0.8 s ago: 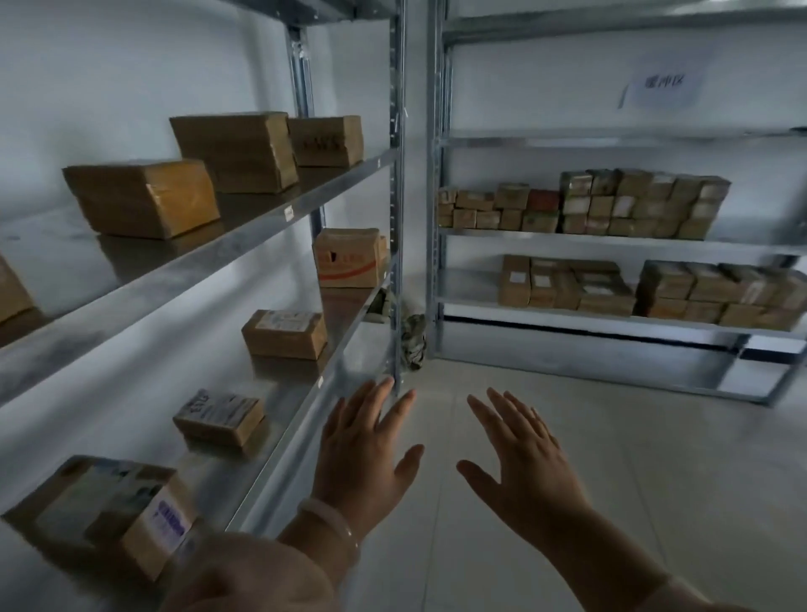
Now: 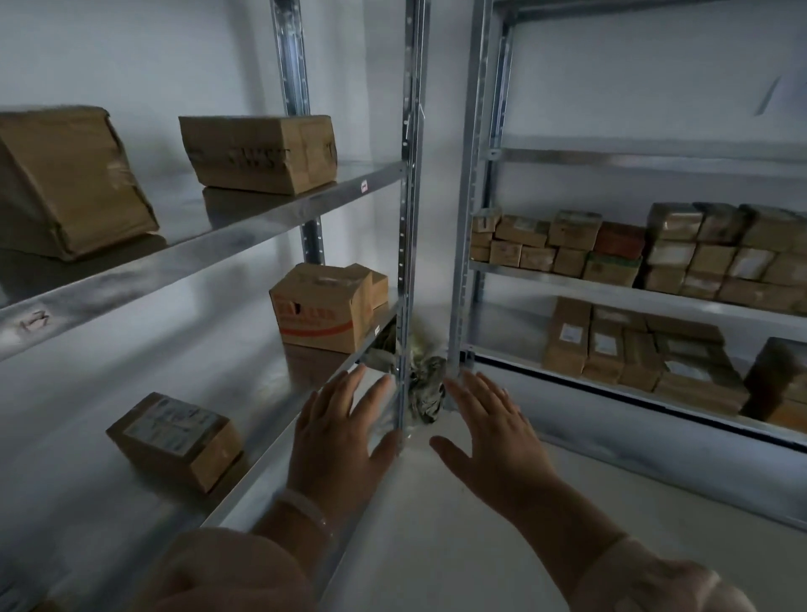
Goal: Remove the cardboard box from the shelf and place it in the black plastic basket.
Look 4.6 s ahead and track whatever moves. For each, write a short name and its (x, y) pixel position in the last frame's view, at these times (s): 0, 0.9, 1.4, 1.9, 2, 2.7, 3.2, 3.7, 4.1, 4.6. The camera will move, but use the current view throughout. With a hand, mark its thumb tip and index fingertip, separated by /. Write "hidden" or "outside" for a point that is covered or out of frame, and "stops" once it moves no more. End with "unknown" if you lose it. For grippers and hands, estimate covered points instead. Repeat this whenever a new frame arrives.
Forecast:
cardboard box with red print: (322, 308) (322, 308) (321, 311) (290, 335) (297, 337) (270, 345) (254, 361) stops
small cardboard box with blue note: (371, 285) (371, 285) (371, 285) (371, 285) (371, 285) (371, 285) (371, 285) (368, 278) (355, 262) (370, 252)
left hand: (399, 428)/(385, 376) (354, 292)/(336, 280) (335, 290)/(324, 297) (297, 311)/(299, 303) (297, 316)/(303, 306) (286, 320)/(279, 313) (334, 275)/(316, 258) (371, 283)/(348, 275) (354, 272)/(339, 269) (367, 258)/(353, 260)
right hand: (432, 436)/(449, 369) (369, 291)/(376, 267) (350, 261)/(343, 266) (333, 289)/(322, 295) (332, 286)/(324, 298) (328, 294)/(310, 286) (364, 281)/(369, 266) (377, 284)/(377, 281) (382, 259)/(374, 253) (386, 247)/(376, 247)

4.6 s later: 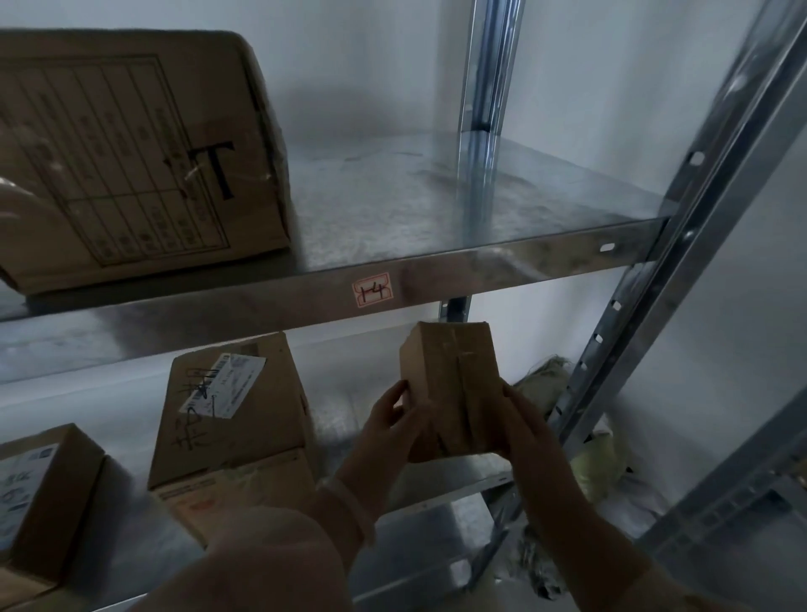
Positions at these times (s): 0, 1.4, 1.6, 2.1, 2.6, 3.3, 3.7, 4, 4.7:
small cardboard box with blue note: (451, 387) hidden hidden hidden hidden hidden hidden outside outside

